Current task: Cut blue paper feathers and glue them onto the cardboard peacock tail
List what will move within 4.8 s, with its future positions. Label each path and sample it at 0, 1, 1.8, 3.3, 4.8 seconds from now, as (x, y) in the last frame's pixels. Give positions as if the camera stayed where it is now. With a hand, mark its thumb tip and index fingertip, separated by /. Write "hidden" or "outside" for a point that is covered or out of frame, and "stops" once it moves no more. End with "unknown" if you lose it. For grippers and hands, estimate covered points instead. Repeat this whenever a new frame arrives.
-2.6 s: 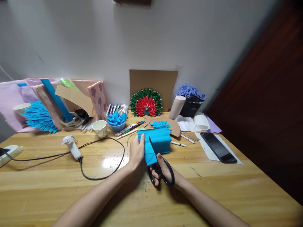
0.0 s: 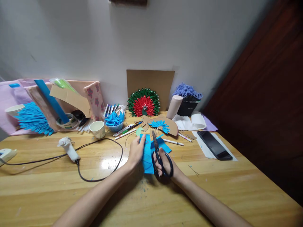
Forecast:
blue paper strip: (148, 155) (139, 138) (144, 141) (145, 142) (145, 144)
left hand: (146, 135)/(146, 144) (142, 128)/(141, 135) (147, 133)/(145, 141) (147, 133)/(144, 141) (149, 134)/(145, 142)
right hand: (160, 147)/(154, 160) (166, 148)/(152, 163) (163, 154)/(152, 166) (161, 155)/(153, 166) (162, 155)/(155, 165)

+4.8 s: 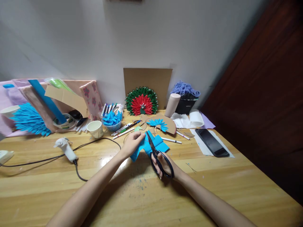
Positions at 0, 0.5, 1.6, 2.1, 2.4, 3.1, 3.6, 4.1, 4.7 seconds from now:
black-handled scissors: (156, 154) (159, 151) (168, 143) (168, 143) (167, 145) (162, 146) (156, 155) stops
blue paper strip: (143, 143) (143, 146) (149, 145) (151, 143) (149, 142) (143, 135) (141, 133) stops
left hand: (146, 133)/(143, 142) (146, 134)/(143, 142) (150, 145)/(148, 143) (155, 143)/(156, 144) (154, 144)/(153, 147) (150, 138)/(147, 139) (148, 136)/(146, 137) stops
right hand: (159, 155)/(153, 164) (160, 146)/(154, 156) (158, 145)/(158, 149) (159, 144)/(158, 150) (158, 144)/(157, 149) (167, 140)/(155, 152) (164, 153)/(153, 167) (164, 154)/(155, 167) (160, 154)/(153, 166)

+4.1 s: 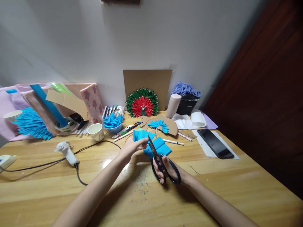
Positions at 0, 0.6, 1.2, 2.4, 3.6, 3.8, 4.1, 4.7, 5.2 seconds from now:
blue paper strip: (143, 136) (142, 135) (143, 137) (144, 140) (145, 140) (145, 140) (146, 141) stops
left hand: (149, 138)/(147, 140) (149, 138)/(147, 139) (150, 139)/(149, 139) (152, 142)/(151, 144) (153, 143)/(152, 145) (153, 143)/(152, 145) (154, 145)/(153, 146) stops
right hand: (166, 156)/(157, 170) (162, 156)/(155, 168) (159, 156)/(153, 167) (160, 153)/(154, 166) (158, 153)/(155, 164) (162, 152)/(154, 165) stops

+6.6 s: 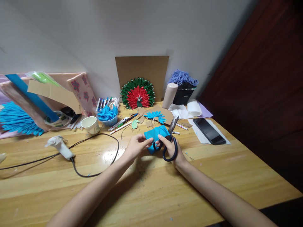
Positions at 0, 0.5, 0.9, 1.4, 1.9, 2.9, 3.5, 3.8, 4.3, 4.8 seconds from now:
black-handled scissors: (169, 137) (155, 149) stops
blue paper strip: (155, 135) (143, 141) stops
small blue paper feather: hidden (132, 123) (140, 127) (141, 129) (140, 128) (141, 128) (142, 130) (142, 129) (144, 131) (145, 132)
left hand: (155, 138)/(153, 140) (137, 124)/(135, 129) (145, 129)/(143, 131) (146, 131)/(145, 130) (146, 131)/(145, 131) (148, 132)/(146, 131) (149, 135)/(148, 132) (148, 132)/(146, 132) (148, 135)/(146, 138) (149, 136)/(145, 140)
right hand: (159, 135)/(157, 141) (162, 138)/(149, 160) (159, 142)/(153, 163) (160, 143)/(153, 161) (160, 144)/(153, 161) (157, 147)/(154, 160) (160, 144)/(153, 160) stops

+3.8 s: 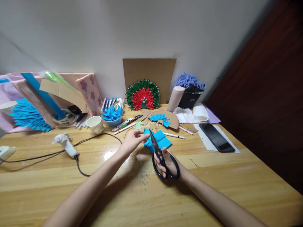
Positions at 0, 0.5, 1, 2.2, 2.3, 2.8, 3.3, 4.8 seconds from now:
left hand: (153, 136)/(150, 135) (153, 138)/(150, 141) (153, 140)/(150, 143) (154, 137)/(150, 142) (154, 137)/(150, 142) (150, 132)/(149, 137) (149, 133)/(144, 137) (149, 131)/(144, 139)

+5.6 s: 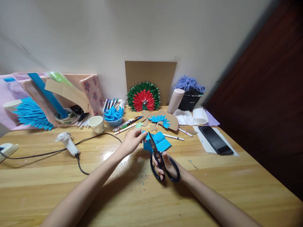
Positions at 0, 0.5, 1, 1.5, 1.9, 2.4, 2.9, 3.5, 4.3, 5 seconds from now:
black-handled scissors: (158, 156) (158, 157) (157, 156) (158, 156) (158, 156) (163, 150) (175, 137) (178, 136) (170, 140) (171, 140)
blue paper strip: (148, 146) (148, 146) (148, 146) (148, 146) (148, 146) (148, 146) (148, 146) (148, 146) (150, 150) (156, 140)
small blue paper feather: (144, 134) (145, 134) (144, 134) (146, 135) (146, 135) (141, 132) (143, 131) (144, 129) (135, 135) (135, 135)
left hand: (148, 132)/(146, 139) (148, 132)/(146, 141) (146, 131)/(146, 139) (147, 132)/(146, 140) (148, 132)/(147, 141) (141, 129)/(140, 134) (154, 141)/(154, 141) (145, 132)/(145, 130) (146, 147)/(150, 147) (159, 143)/(157, 141)
right hand: (166, 153)/(156, 166) (166, 151)/(155, 165) (163, 154)/(156, 165) (167, 152)/(155, 166) (163, 154)/(156, 166) (176, 141)/(160, 159) (183, 131)/(169, 145) (183, 128)/(172, 142) (161, 144)/(161, 144) (162, 141)/(163, 143)

